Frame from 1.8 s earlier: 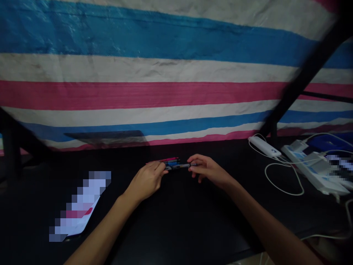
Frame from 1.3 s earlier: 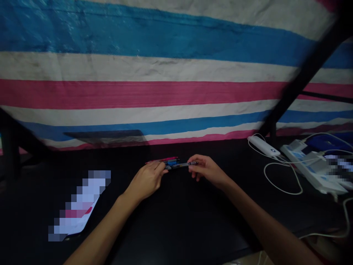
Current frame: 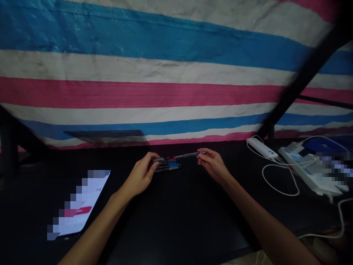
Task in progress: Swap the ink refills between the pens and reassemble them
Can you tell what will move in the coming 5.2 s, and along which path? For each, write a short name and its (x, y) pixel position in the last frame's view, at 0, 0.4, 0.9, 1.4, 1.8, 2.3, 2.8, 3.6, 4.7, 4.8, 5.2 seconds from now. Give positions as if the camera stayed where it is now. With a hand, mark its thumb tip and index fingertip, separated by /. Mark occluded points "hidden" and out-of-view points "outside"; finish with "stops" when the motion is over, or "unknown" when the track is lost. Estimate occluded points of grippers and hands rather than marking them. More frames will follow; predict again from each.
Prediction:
clear pen with gray grip: (179, 157) (179, 163) (179, 165) (179, 166) (179, 167) (178, 166) (178, 167) (182, 166) (188, 168) (194, 166) (211, 166)
left hand: (158, 163)/(160, 159) (167, 168)/(169, 165) (166, 168)/(168, 166) (166, 168)/(168, 167) (166, 168)/(168, 167) (167, 169)/(170, 167) (168, 170)/(170, 169) (169, 172)/(172, 174) (181, 180)/(182, 183) (185, 184)/(186, 187) (179, 179)/(181, 180)
right hand: (199, 155)/(198, 151) (192, 162)/(191, 159) (190, 170)/(191, 158) (192, 161)/(189, 155) (190, 166)/(189, 158) (189, 166)/(187, 166) (188, 169)/(188, 166) (191, 162)/(193, 169) (198, 153)/(191, 158) (204, 148)/(196, 154) (217, 145)/(218, 159)

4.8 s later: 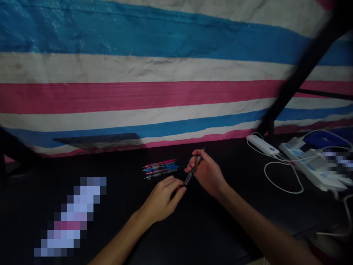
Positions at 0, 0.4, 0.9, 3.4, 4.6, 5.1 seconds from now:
clear pen with gray grip: (193, 169) (211, 168) (214, 169) (206, 175) stops
clear pen with gray grip: (161, 174) (161, 174) (161, 174) (161, 171) (171, 165) (173, 169)
left hand: (184, 188)/(186, 191) (178, 183)/(181, 183) (172, 178)/(174, 178) (166, 175)/(165, 171) (162, 170)/(160, 164) (164, 173)/(162, 168)
right hand: (203, 149)/(195, 155) (217, 145)/(218, 159) (220, 143)/(218, 158) unknown

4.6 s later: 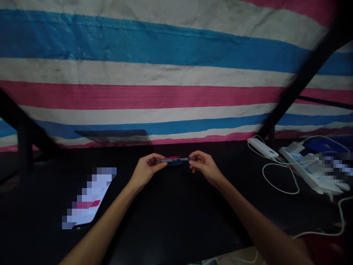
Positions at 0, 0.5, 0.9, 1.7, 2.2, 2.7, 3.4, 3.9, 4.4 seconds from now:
clear pen with gray grip: (176, 160) (177, 163) (179, 166) (179, 176) (181, 180) (176, 182) (182, 182) (180, 183) (178, 181)
left hand: (167, 163)/(165, 159) (169, 166)/(167, 162) (169, 167)/(168, 162) (176, 177)/(171, 177) (176, 178)/(177, 178) (171, 175)/(171, 180) (178, 178)/(176, 178) (176, 175)/(176, 179) (172, 182)/(173, 183)
right hand: (190, 163)/(190, 158) (188, 166)/(188, 159) (185, 169)/(182, 170) (184, 175)/(186, 183) (188, 188)/(183, 188) (175, 188)/(182, 196) (182, 194)/(178, 197) (180, 185)/(185, 193) (182, 181)/(181, 181)

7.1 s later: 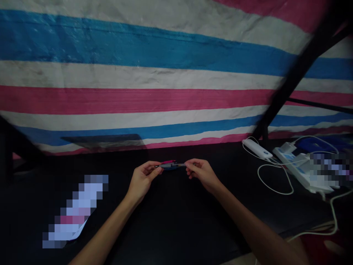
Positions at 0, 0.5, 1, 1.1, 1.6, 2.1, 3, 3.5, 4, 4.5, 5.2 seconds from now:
left hand: (162, 169)/(162, 164) (164, 170)/(163, 165) (162, 168)/(161, 164) (161, 167)/(160, 163) (159, 166)/(158, 161) (162, 168)/(162, 164) (161, 168)/(161, 164) (163, 168)/(162, 164) (163, 169)/(163, 165) (164, 170)/(163, 166) (164, 172)/(166, 177)
right hand: (187, 164)/(185, 164) (188, 166)/(190, 157) (190, 164)/(193, 156) (191, 163)/(194, 155) (196, 157)/(199, 150) (192, 161)/(194, 156) (185, 169)/(187, 157) (186, 166)/(186, 168) (185, 166)/(184, 171) (182, 171)/(183, 170) (181, 173)/(180, 171)

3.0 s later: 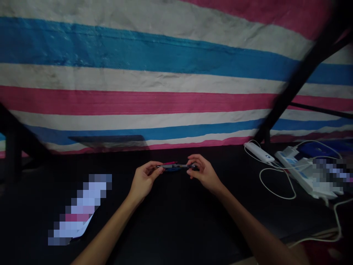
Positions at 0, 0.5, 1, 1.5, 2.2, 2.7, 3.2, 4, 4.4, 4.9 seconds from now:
clear pen with gray grip: (178, 166) (179, 168) (180, 169) (180, 170) (179, 173) (184, 176) (187, 169) (209, 174) stops
left hand: (164, 169)/(164, 165) (166, 169)/(165, 165) (166, 170)/(166, 166) (167, 171)/(166, 167) (167, 173)/(168, 178) (165, 179)/(175, 174) (172, 181)/(178, 173) (172, 180)/(174, 180) (169, 178)/(172, 175) (164, 175)/(167, 171)
right hand: (188, 171)/(189, 159) (188, 168)/(188, 169) (187, 168)/(187, 172) (185, 173)/(185, 172) (184, 175)/(182, 173) (189, 172)/(188, 182) (194, 164)/(192, 166) (215, 151)/(215, 167) (219, 149)/(216, 166) (216, 151)/(218, 167)

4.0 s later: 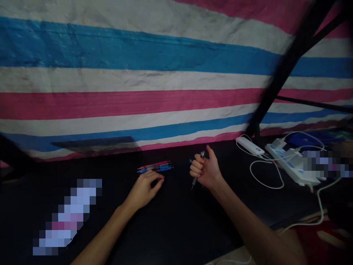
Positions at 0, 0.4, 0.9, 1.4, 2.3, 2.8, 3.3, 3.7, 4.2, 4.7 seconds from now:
clear pen with gray grip: (198, 171) (199, 168) (200, 170) (199, 161) (198, 172) (193, 163) stops
pen with blue grip and red top: (157, 170) (157, 170) (157, 170) (156, 171) (156, 174) (159, 171) (158, 174) (164, 168) (165, 174) (165, 179)
left hand: (163, 180)/(166, 180) (161, 178)/(164, 175) (155, 175)/(159, 171) (152, 176)/(157, 175) (151, 176)/(159, 174) (163, 177)/(162, 174) (164, 176)/(163, 173) (155, 170)/(153, 166) (155, 175)/(159, 171) (154, 178)/(156, 177)
right hand: (205, 147)/(205, 164) (209, 145)/(206, 163) (206, 147)/(208, 163) (197, 154)/(196, 148) (194, 164)/(194, 163) (175, 177)/(173, 174) (170, 178)/(169, 176) (176, 169)/(175, 167) (175, 173)/(175, 178) (174, 180)/(170, 185)

